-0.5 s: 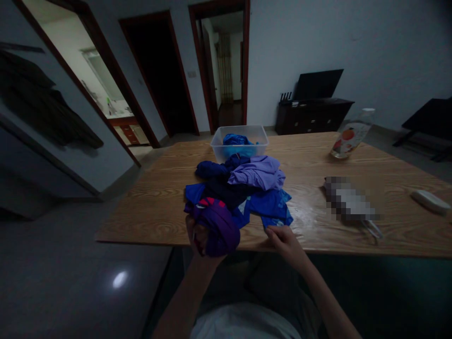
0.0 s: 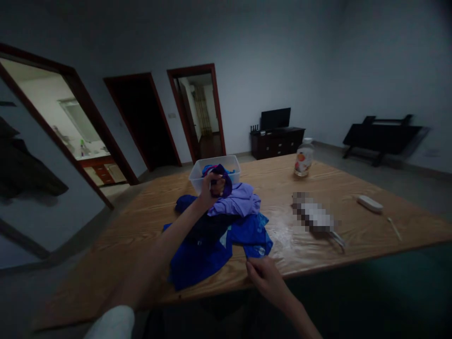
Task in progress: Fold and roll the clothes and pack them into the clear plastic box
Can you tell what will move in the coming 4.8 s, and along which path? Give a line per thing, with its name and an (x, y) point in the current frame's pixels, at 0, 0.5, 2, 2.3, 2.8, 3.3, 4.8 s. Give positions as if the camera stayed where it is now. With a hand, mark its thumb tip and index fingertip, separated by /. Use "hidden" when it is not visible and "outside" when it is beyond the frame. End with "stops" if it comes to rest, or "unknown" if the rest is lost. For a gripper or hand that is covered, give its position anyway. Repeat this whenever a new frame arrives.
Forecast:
dark purple shirt with red and white stripes: (221, 181) (212, 222) (200, 263) (205, 260) (205, 239) hidden (192, 232)
left hand: (220, 178)/(216, 186) (217, 224)/(210, 232) (214, 256)/(204, 281) (213, 262)/(203, 276) (227, 257)/(212, 254) unknown
right hand: (247, 264)/(257, 278) (248, 268)/(260, 281) (244, 241)/(241, 246) (242, 246)/(246, 257) (245, 250)/(252, 265) (222, 257)/(224, 264) (213, 245)/(218, 254)

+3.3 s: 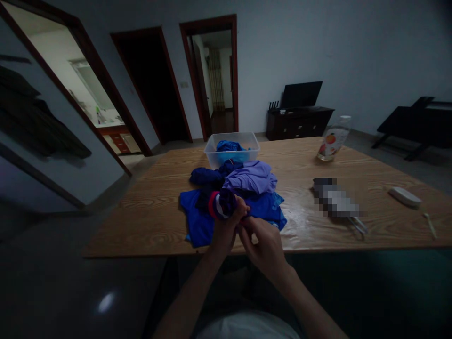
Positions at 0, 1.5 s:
right hand: (242, 226)/(244, 233) (234, 215)/(237, 224)

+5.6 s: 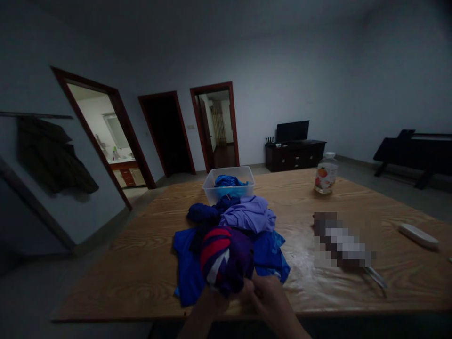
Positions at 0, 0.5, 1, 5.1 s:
dark purple shirt with red and white stripes: (226, 258) hidden hidden (229, 189)
lavender T-shirt: (249, 215) (249, 215) (249, 215) (247, 284)

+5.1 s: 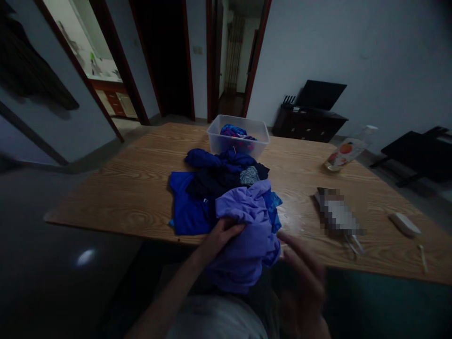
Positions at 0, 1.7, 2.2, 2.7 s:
lavender T-shirt: (246, 234) (200, 227) (202, 225) (233, 158)
left hand: (244, 223)/(244, 218) (143, 173)/(151, 171) (152, 160)/(149, 158) (124, 27)/(112, 16)

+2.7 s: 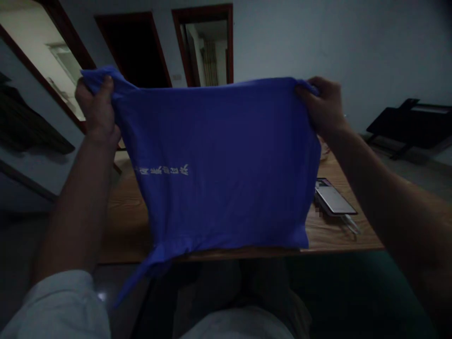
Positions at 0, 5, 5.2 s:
lavender T-shirt: (222, 168) (227, 202) (224, 203)
left hand: (110, 83)/(100, 77) (227, 172)/(224, 179) (227, 172)/(223, 179)
right hand: (295, 89)/(297, 92) (235, 177)/(234, 187) (234, 180)/(233, 183)

